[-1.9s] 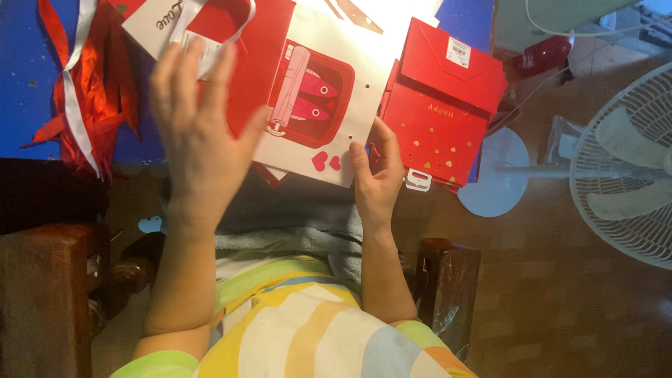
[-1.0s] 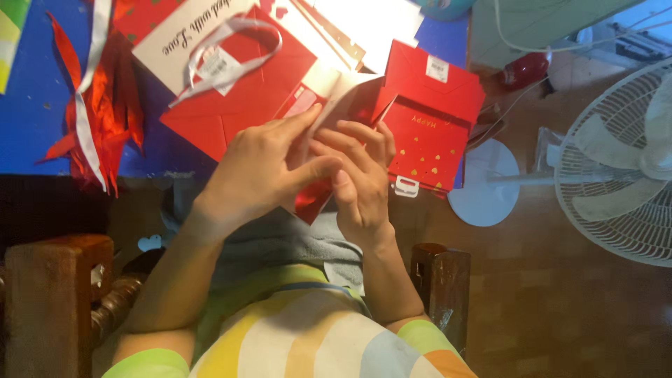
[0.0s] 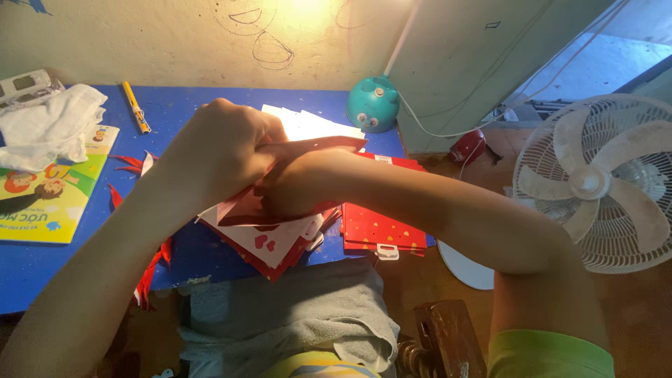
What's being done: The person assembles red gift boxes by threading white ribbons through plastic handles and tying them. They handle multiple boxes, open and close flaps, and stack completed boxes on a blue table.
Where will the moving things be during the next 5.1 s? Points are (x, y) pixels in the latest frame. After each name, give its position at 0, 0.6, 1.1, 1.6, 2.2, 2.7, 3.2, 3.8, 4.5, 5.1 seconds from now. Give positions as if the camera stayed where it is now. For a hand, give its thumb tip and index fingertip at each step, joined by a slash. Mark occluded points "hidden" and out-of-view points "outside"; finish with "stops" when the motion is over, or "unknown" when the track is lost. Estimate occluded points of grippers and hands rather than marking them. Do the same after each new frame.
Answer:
white and red sardine-print gift bag: (294, 178) (274, 158) (280, 151) (269, 134) (278, 192) (291, 199) (288, 202) (289, 192) (297, 175) (269, 99)
left hand: (279, 152)/(284, 148) (219, 103)/(230, 91) (220, 93)/(234, 79) (266, 148)/(257, 126) (240, 161)/(212, 139) (256, 180)/(251, 159) (263, 205)/(256, 183) (255, 193)/(253, 174) (314, 161)/(317, 131) unknown
right hand: (268, 208)/(267, 203) (241, 194)/(230, 186) (245, 159)/(240, 152) (352, 116)/(347, 110) (327, 153)/(333, 130) (329, 163)/(320, 142) (337, 189)/(334, 175) (337, 194)/(336, 172) (365, 153)/(335, 143) (363, 144)/(347, 127)

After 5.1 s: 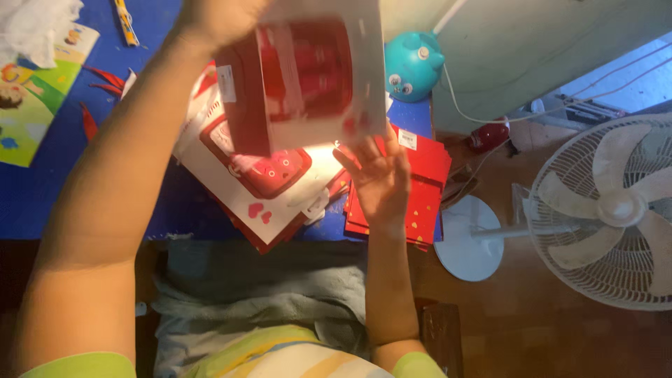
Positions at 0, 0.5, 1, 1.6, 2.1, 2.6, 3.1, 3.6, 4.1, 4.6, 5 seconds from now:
white and red sardine-print gift bag: (264, 39) outside outside hidden hidden hidden hidden hidden hidden hidden hidden
white and red sardine-print gift bag with hang tab: (262, 168) (262, 168) (262, 168) (262, 168) (262, 168) (262, 168) (262, 168) (262, 168) (244, 136) (254, 150) (253, 153)
white ribbon: (196, 113) (196, 113) (196, 113) (189, 60) (195, 81) (87, 99) (81, 90) (81, 165) stops
white ribbon: (304, 200) (304, 200) (304, 200) (304, 200) (304, 200) (304, 200) (304, 200) (304, 200) (322, 193) (316, 189) (316, 197)
right hand: (398, 146)/(376, 108) outside outside (246, 114)/(240, 98) (214, 88)/(208, 60) (96, 58)/(88, 44) (115, 83)/(102, 56) (356, 169)/(348, 155) (342, 196)/(335, 180) (336, 200)/(335, 187) (327, 196)/(332, 204)

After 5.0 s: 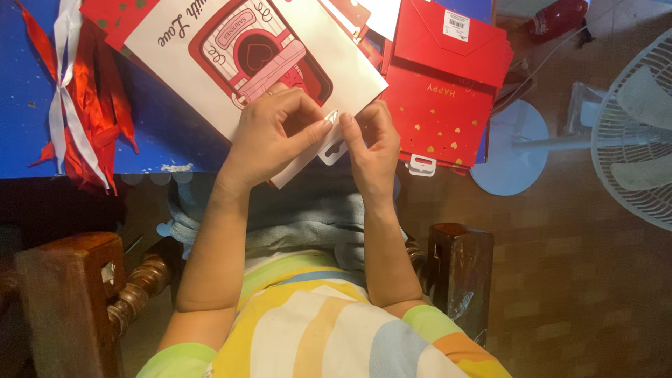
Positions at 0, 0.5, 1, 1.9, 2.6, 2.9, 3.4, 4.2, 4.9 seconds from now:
white and red sardine-print gift bag with hang tab: (257, 63) (258, 64) (255, 66) (258, 70) (252, 81) stops
white ribbon: (330, 119) (324, 129) (325, 129) (326, 129) (319, 137) (314, 140) (313, 136) (308, 134) (254, 119)
left hand: (328, 128)/(318, 124) (317, 139)/(305, 136) (347, 124)/(313, 121) (330, 137)/(312, 141) (320, 128)/(308, 134) (311, 117)/(316, 105) (316, 131)/(319, 123) (316, 132)/(320, 125) (308, 121)/(303, 107)
right hand: (343, 117)/(349, 126) (343, 118)/(350, 132) (339, 123)/(349, 135) (336, 129)/(344, 139) (334, 134)/(340, 146) (333, 135)/(339, 146) (334, 134)/(338, 144) (335, 133)/(342, 146) (321, 134)/(328, 128)

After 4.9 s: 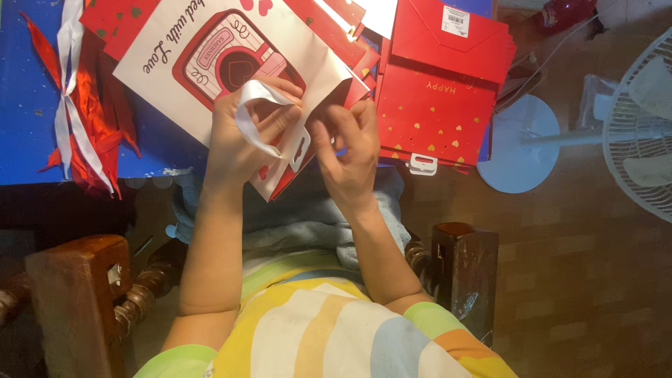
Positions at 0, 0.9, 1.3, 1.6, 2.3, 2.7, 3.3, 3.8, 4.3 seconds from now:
white and red sardine-print gift bag with hang tab: (242, 73) (241, 78) (242, 78) (242, 77) (254, 74) (254, 66) stops
white ribbon: (245, 110) (249, 117) (246, 117) (247, 122) (270, 84) (278, 78) (258, 91) (247, 92) (225, 86)
left hand: (300, 111)/(296, 97) (297, 115)/(293, 104) (299, 116)/(294, 109) (298, 115)/(288, 110) (267, 129)/(256, 116) (323, 127)/(314, 116) (316, 118)/(305, 116) (305, 118)/(302, 111) (273, 104)/(271, 95)
right hand: (315, 124)/(322, 118) (315, 131)/(319, 124) (320, 125)/(325, 126) (321, 124)/(326, 123) (368, 103)/(352, 69) (378, 112)/(369, 72) (323, 134)/(329, 131) (330, 133)/(332, 110) (329, 136)/(331, 108)

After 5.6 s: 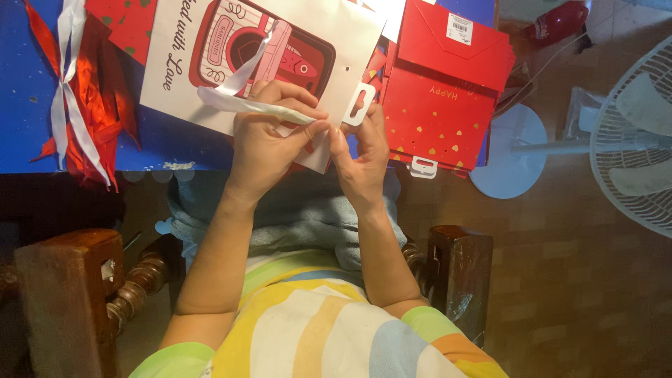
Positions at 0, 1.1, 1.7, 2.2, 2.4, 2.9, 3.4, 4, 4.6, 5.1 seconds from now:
white ribbon: (218, 98) (217, 99) (216, 99) (214, 103) (210, 103) (196, 107) (230, 97) (142, 90) (35, 63) (62, 85)
left hand: (329, 125)/(324, 111) (323, 121)/(318, 112) (322, 122)/(315, 115) (313, 112)/(307, 110) (302, 104)/(295, 105) (281, 105)/(281, 76) (291, 150)/(294, 178) (161, 152)/(220, 163) (40, 135)/outside (133, 125)/(81, 88)
right hand: (333, 132)/(336, 109) (330, 133)/(337, 105) (334, 129)/(332, 107) (332, 129)/(331, 111) (337, 127)/(334, 107) (363, 108)/(351, 93) (307, 152)/(290, 100) (173, 45)/(130, 36) unknown

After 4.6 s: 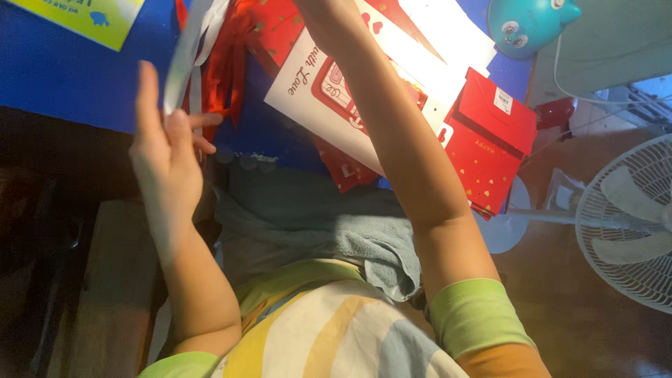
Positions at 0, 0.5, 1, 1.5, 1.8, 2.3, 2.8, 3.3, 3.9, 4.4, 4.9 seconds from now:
white and red sardine-print gift bag with hang tab: (362, 92) (362, 92) (370, 94) (379, 80) (379, 96) (340, 113) stops
white ribbon: (187, 53) (195, 75) stops
white ribbon: hidden hidden hidden hidden (405, 171) (402, 167) (410, 163) (419, 160) (418, 161) (406, 169) (402, 172)
left hand: (178, 111)/(148, 68) (246, 121)/(222, 81) (292, 114)/(316, 92) (354, 136)/(300, 115) (373, 140)/(386, 119) (398, 170)/(384, 159) (403, 167)/(392, 164) (414, 167)/(397, 167) (405, 167)/(394, 169) (400, 153)/(401, 143) (396, 161)/(409, 154)

